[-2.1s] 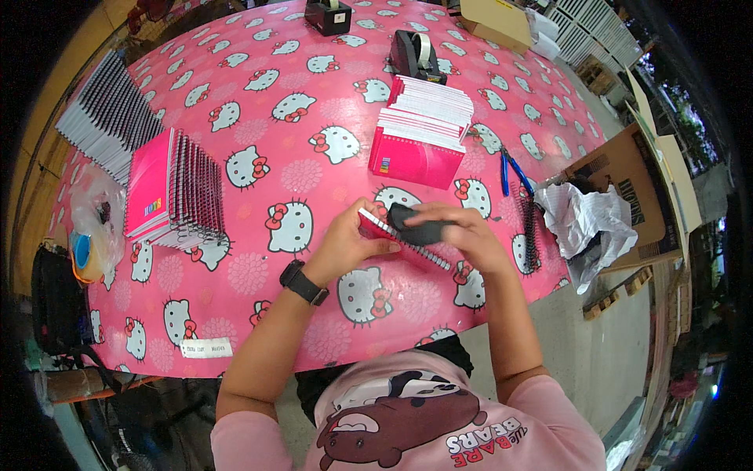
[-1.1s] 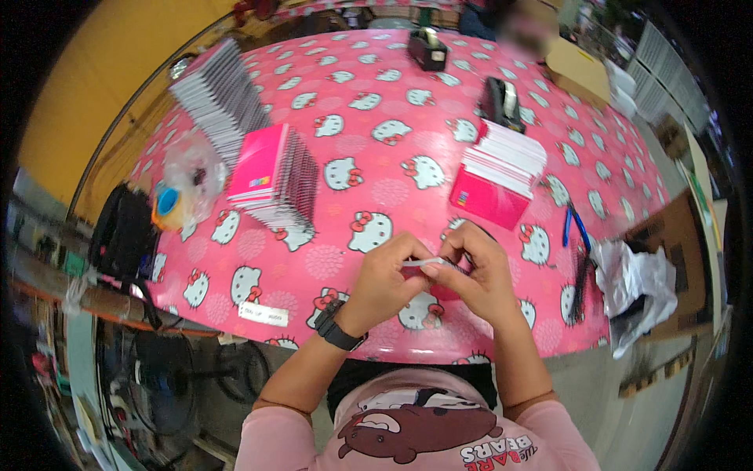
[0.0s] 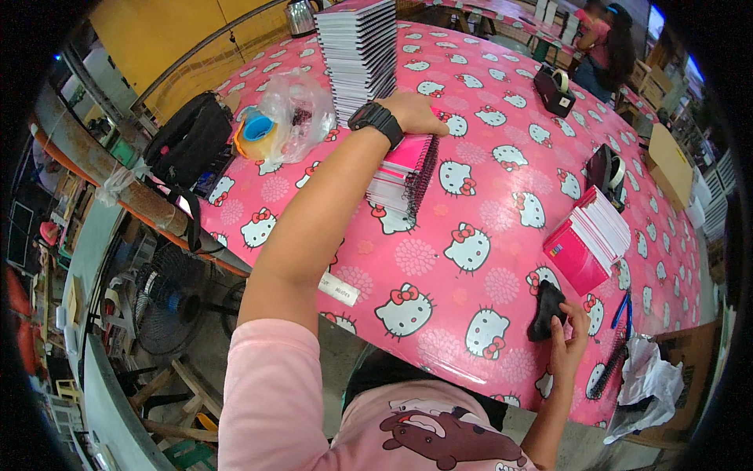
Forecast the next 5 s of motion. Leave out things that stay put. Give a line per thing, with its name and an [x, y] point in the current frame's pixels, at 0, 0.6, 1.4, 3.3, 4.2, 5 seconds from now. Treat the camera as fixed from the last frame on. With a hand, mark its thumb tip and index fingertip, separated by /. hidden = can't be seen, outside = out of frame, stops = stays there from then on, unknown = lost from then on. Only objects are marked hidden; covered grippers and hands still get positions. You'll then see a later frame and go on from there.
pink spiral notebook: [408, 146] [414, 135] [399, 133] stops
left hand: [445, 141]/[429, 113] [443, 130]/[420, 82] [218, 196]/[196, 195] [223, 194]/[213, 183] [189, 191]/[175, 194] [526, 255]/[538, 247]
right hand: [555, 321]/[562, 308] [565, 327]/[569, 318] [577, 338]/[578, 333] [572, 337]/[572, 333] [563, 334]/[564, 331] [590, 260]/[601, 248]

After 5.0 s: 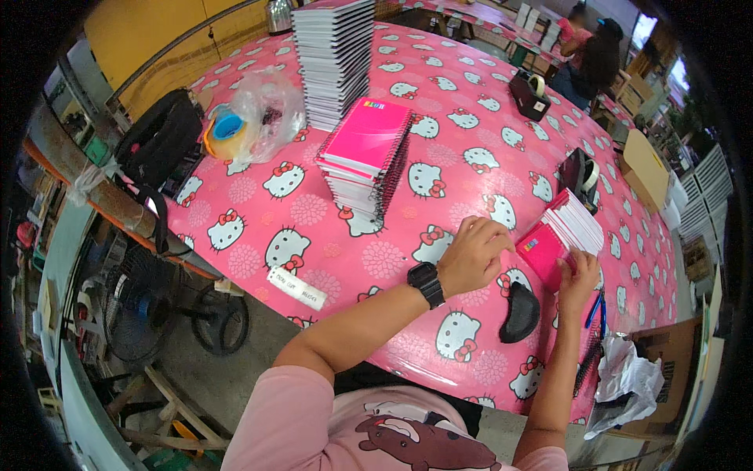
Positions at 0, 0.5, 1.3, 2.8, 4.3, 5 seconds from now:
pink notebook: [544, 254] [515, 250] [505, 287] [500, 290] stops
left hand: [497, 257]/[509, 249] [501, 240]/[502, 220] [496, 273]/[500, 263] [226, 162]/[211, 152] [182, 199]/[163, 189] [184, 195]/[171, 177]
right hand: [562, 261]/[573, 250] [516, 286]/[537, 265] [531, 303]/[528, 299] [512, 306]/[518, 303] stops

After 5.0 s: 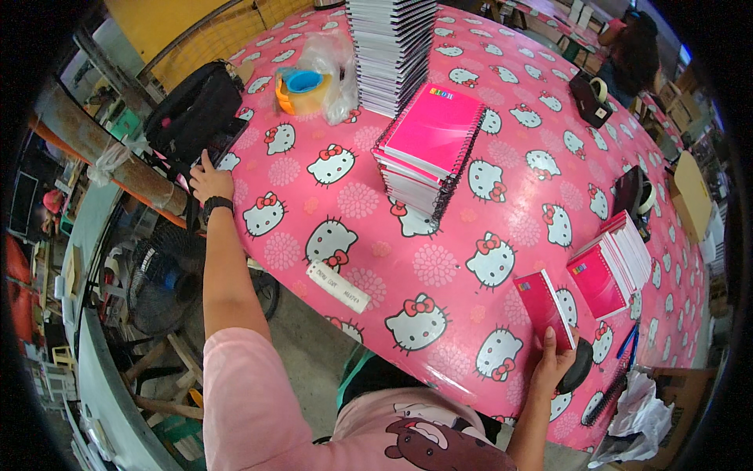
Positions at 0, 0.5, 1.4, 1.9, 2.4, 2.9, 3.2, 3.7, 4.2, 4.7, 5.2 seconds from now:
pink notebook: [545, 310] [545, 311] [545, 309] [545, 310] [543, 307] [552, 334] [551, 323] [549, 325] [549, 323] [549, 323] [537, 318]
black spiral binding coil: hidden hidden hidden hidden hidden hidden hidden hidden [584, 379] [578, 378] [568, 371]
left hand: [219, 171]/[205, 152] [218, 171]/[211, 152] [216, 172]/[200, 155] [222, 173]/[214, 153] [253, 148]/[216, 129] [551, 335]/[567, 332] [546, 322]/[559, 320] [551, 338]/[563, 327] [549, 339]/[556, 330] [549, 340]/[557, 330] [547, 363]/[566, 351]
right hand: [552, 329]/[558, 325] [552, 329]/[558, 323] [551, 329]/[557, 324] [552, 329]/[558, 325] [551, 330]/[558, 324] [549, 349]/[558, 339] [617, 375]/[620, 373] [634, 372]/[640, 367] [572, 372]/[579, 359] [572, 367]/[574, 355] [563, 367]/[570, 346]

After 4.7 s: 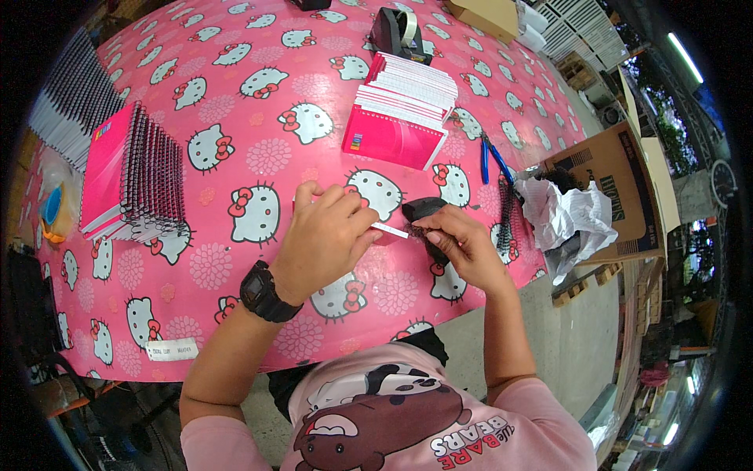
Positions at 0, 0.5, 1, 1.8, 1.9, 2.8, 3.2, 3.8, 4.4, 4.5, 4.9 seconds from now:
pink notebook: [356, 221] [337, 228] [347, 231] [349, 234] [347, 235] [349, 235] [348, 226] [352, 228] [348, 243] [353, 253] [306, 277]
black curved pad: [431, 221] [431, 221] [427, 225] [416, 250] [412, 239] [382, 220] [387, 212] [361, 187] [382, 199] [394, 196] [394, 196]
black spiral binding coil: [447, 241] [425, 245] [437, 264] [426, 281] [424, 288] [393, 266] [383, 238] [353, 219] [360, 220] [357, 223] [318, 257]
left hand: [372, 235]/[372, 219] [391, 258]/[399, 232] [384, 267]/[380, 248] [368, 262]/[354, 240] [368, 262]/[356, 241] [344, 242]/[334, 153] [317, 214]/[314, 182] [316, 204]/[319, 178] [343, 220]/[337, 206] [344, 229]/[337, 214] [304, 261]/[293, 251]
right hand: [429, 237]/[421, 223] [414, 247]/[406, 220] [438, 249]/[437, 218] [428, 260]/[405, 234] [423, 258]/[401, 235] [382, 240]/[369, 220] [398, 226]/[373, 208] [369, 202]/[353, 184] [351, 232]/[357, 199] [345, 232]/[352, 207] [302, 273]/[314, 241]

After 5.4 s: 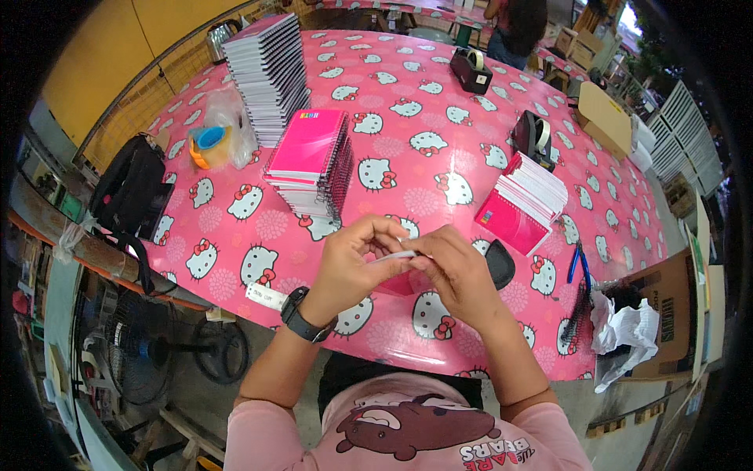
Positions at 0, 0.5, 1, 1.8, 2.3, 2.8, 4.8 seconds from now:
pink notebook: [400, 273] [307, 133] stops
black curved pad: [499, 265] [486, 273] [489, 267] stops
black spiral binding coil: [416, 253] [335, 129] [275, 137] stops
left hand: [399, 253]/[395, 228] [284, 151]/[273, 136] [193, 208]/[178, 197] [173, 212]/[160, 196] [172, 212]/[161, 197] [169, 224]/[143, 216] [166, 206]/[140, 206]
right hand: [414, 266]/[417, 237] [473, 278]/[479, 256] [431, 310]/[428, 304] stops

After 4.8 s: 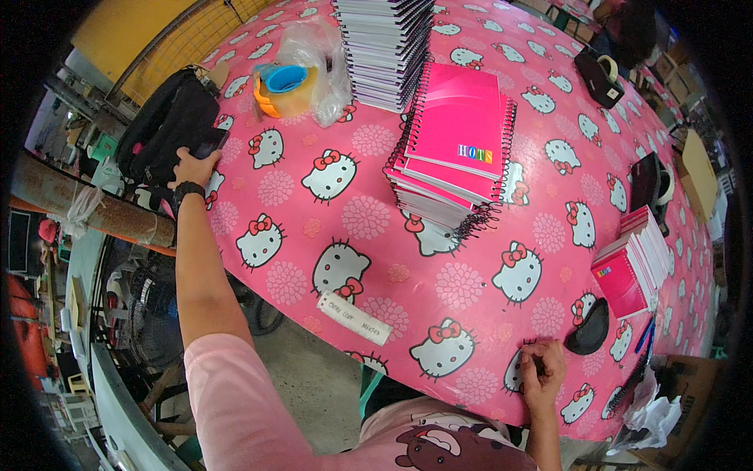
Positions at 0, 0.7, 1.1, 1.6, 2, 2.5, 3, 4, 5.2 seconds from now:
pink notebook: [619, 284] [619, 284] [619, 284] [619, 284] [619, 284] [619, 284] [619, 284] [606, 303] [596, 308]
black curved pad: [589, 329] [589, 329] [589, 329] [589, 329] [589, 329] [589, 329] [590, 330] [633, 355] [633, 355]
left hand: [220, 153]/[186, 149] [221, 157]/[186, 148] [215, 168]/[200, 151] [214, 169]/[204, 152] [215, 170]/[207, 153] [217, 173]/[197, 161] [614, 261]/[619, 233] [593, 296]/[615, 251] [374, 127]/[392, 107]
right hand: [526, 357]/[527, 351] [526, 358]/[527, 351] [526, 359]/[527, 352] [524, 357]/[525, 350] [524, 359]/[526, 351] [536, 363]/[538, 355] [589, 330]/[606, 316] [611, 314]/[617, 313] [494, 74]/[473, 89]

